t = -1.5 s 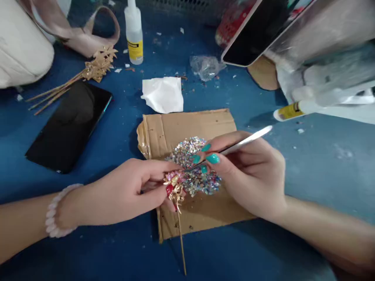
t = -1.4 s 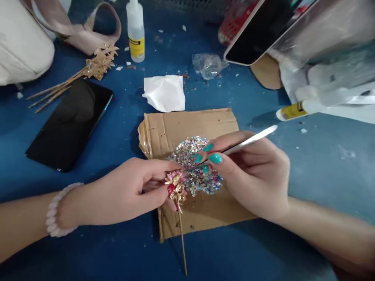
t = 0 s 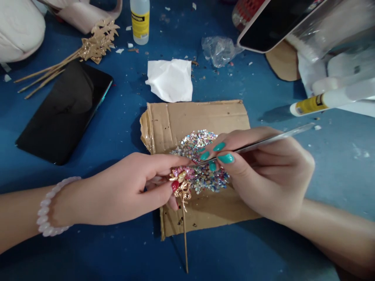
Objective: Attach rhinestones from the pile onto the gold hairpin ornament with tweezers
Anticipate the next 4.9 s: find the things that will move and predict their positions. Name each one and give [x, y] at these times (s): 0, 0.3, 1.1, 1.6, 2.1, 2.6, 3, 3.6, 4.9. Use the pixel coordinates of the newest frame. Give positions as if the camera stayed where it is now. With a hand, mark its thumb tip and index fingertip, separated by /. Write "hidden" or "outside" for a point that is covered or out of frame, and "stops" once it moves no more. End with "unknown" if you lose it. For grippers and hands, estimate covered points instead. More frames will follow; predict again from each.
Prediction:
metal tweezers: [251, 147] [251, 146] [243, 142] [241, 141] [241, 142] [246, 143] [248, 143] [253, 143] [259, 147]
left hand: [173, 185]/[205, 166] [173, 188]/[204, 169] [176, 187]/[197, 193] [175, 189]/[199, 194] [174, 188]/[203, 177] [175, 188]/[206, 176] stops
right hand: [212, 155]/[217, 159] [217, 154]/[218, 159] [216, 150]/[217, 152] [218, 153]/[215, 151] [220, 155]/[218, 155] [223, 161]/[215, 156] [226, 161]/[216, 158] [226, 159]/[216, 158] [225, 164]/[224, 169]

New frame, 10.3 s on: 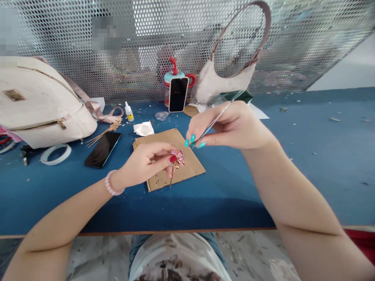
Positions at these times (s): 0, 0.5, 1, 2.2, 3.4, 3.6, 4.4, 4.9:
gold hairpin with pink rhinestones: [176, 160] [177, 159] [176, 158] [172, 152] stops
metal tweezers: [213, 123] [214, 123] [213, 123] [207, 114] [188, 138] [188, 138] [193, 136] [194, 135]
left hand: [174, 160]/[180, 157] [174, 159]/[179, 157] [173, 158]/[179, 156] [171, 152]/[175, 149] stops
right hand: [197, 147]/[192, 144] [194, 146]/[192, 144] [193, 145]/[192, 144] [196, 130]/[195, 126] [181, 143]/[187, 147] [185, 142]/[188, 148] [185, 141]/[182, 145] [184, 141]/[182, 145]

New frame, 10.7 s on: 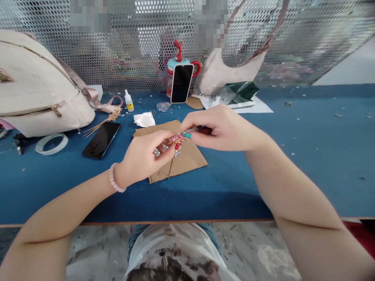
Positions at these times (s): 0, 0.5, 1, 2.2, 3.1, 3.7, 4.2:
gold hairpin with pink rhinestones: [177, 140] [177, 141] [178, 142] [175, 141] [172, 137] [169, 135] [169, 135]
metal tweezers: [198, 129] [198, 129] [198, 129] [197, 128] [196, 124] [191, 125] [188, 126]
left hand: [174, 146]/[177, 142] [175, 146]/[178, 141] [175, 147]/[179, 139] [176, 149]/[177, 154] [173, 146]/[176, 147] stops
right hand: [192, 133]/[192, 139] [192, 133]/[193, 139] [193, 133]/[193, 140] [192, 131]/[190, 139] [186, 129]/[185, 134] [181, 130]/[186, 134] [180, 131]/[181, 135]

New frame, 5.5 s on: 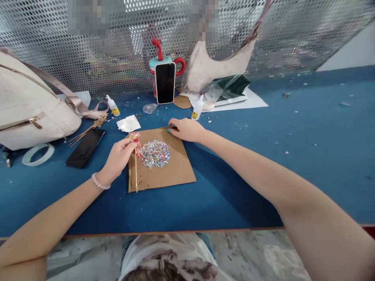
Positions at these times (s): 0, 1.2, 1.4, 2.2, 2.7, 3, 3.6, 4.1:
gold hairpin with pink rhinestones: [135, 142] [153, 161] [153, 161] [154, 163] [156, 162] [156, 163] stops
metal tweezers: [175, 128] [187, 147] [189, 147] [184, 152] [185, 150] stops
brown cardboard sheet: [159, 158] [171, 168] stops
left hand: [140, 143]/[141, 142] [158, 169]/[157, 166] [158, 170]/[157, 166] [160, 170]/[159, 168] [157, 168]/[164, 162] [158, 169]/[165, 164] [164, 171]/[165, 171] [163, 171]/[165, 169]
right hand: [170, 132]/[171, 126] [177, 151]/[176, 156] [176, 152]/[175, 153] [174, 159]/[171, 157] [175, 156]/[173, 156] [175, 155]/[174, 155] [176, 152]/[176, 154] [177, 152]/[177, 154]

